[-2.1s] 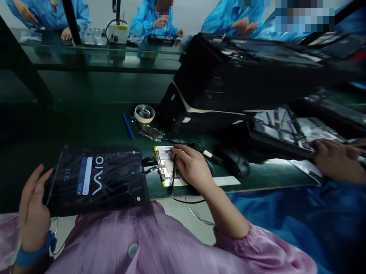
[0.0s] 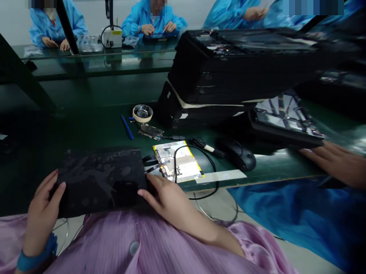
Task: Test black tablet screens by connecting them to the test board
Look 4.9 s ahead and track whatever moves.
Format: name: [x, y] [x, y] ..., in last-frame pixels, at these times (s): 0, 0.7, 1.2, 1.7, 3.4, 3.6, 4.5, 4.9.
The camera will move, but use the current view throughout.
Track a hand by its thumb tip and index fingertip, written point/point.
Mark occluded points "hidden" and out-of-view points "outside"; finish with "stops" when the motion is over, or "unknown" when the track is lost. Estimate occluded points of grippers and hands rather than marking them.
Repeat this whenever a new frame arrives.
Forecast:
black tablet screen: [101, 182] [90, 141] [84, 119] [84, 115] stops
black tablet screen: hidden hidden hidden [254, 28] [78, 219] [98, 189] [105, 166] [105, 166]
right hand: [140, 189]/[143, 181] [146, 164]/[140, 146] [189, 160]/[181, 149] [325, 10]/[309, 31] [143, 192]/[140, 175] [178, 156]/[169, 158] [168, 158]/[168, 158] [172, 159]/[169, 159]

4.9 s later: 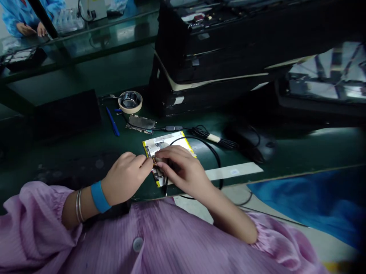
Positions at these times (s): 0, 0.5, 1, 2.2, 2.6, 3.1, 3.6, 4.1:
left hand: [147, 165]/[149, 164] [143, 161]/[146, 165] [146, 159]/[146, 165] [155, 172]/[150, 169] [164, 172]/[164, 173] [154, 164]/[155, 167] [155, 165]/[154, 166] [149, 177]/[153, 160]
right hand: [160, 161]/[157, 160] [159, 165]/[151, 158] [159, 166]/[152, 157] [172, 147]/[164, 140] [167, 165]/[173, 176] [169, 157]/[166, 159] [169, 158]/[166, 159] [168, 145]/[162, 141]

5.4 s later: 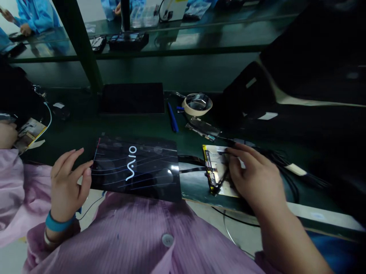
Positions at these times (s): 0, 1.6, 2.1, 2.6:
black tablet screen: [136, 168] [141, 170] [147, 154] [161, 162]
left hand: [90, 171]/[95, 165] [100, 139]/[101, 138] [115, 245]/[130, 256] [116, 180]/[113, 173]
right hand: [230, 156]/[224, 151] [189, 199]/[180, 180] [202, 189]/[192, 170] [239, 199]/[216, 175]

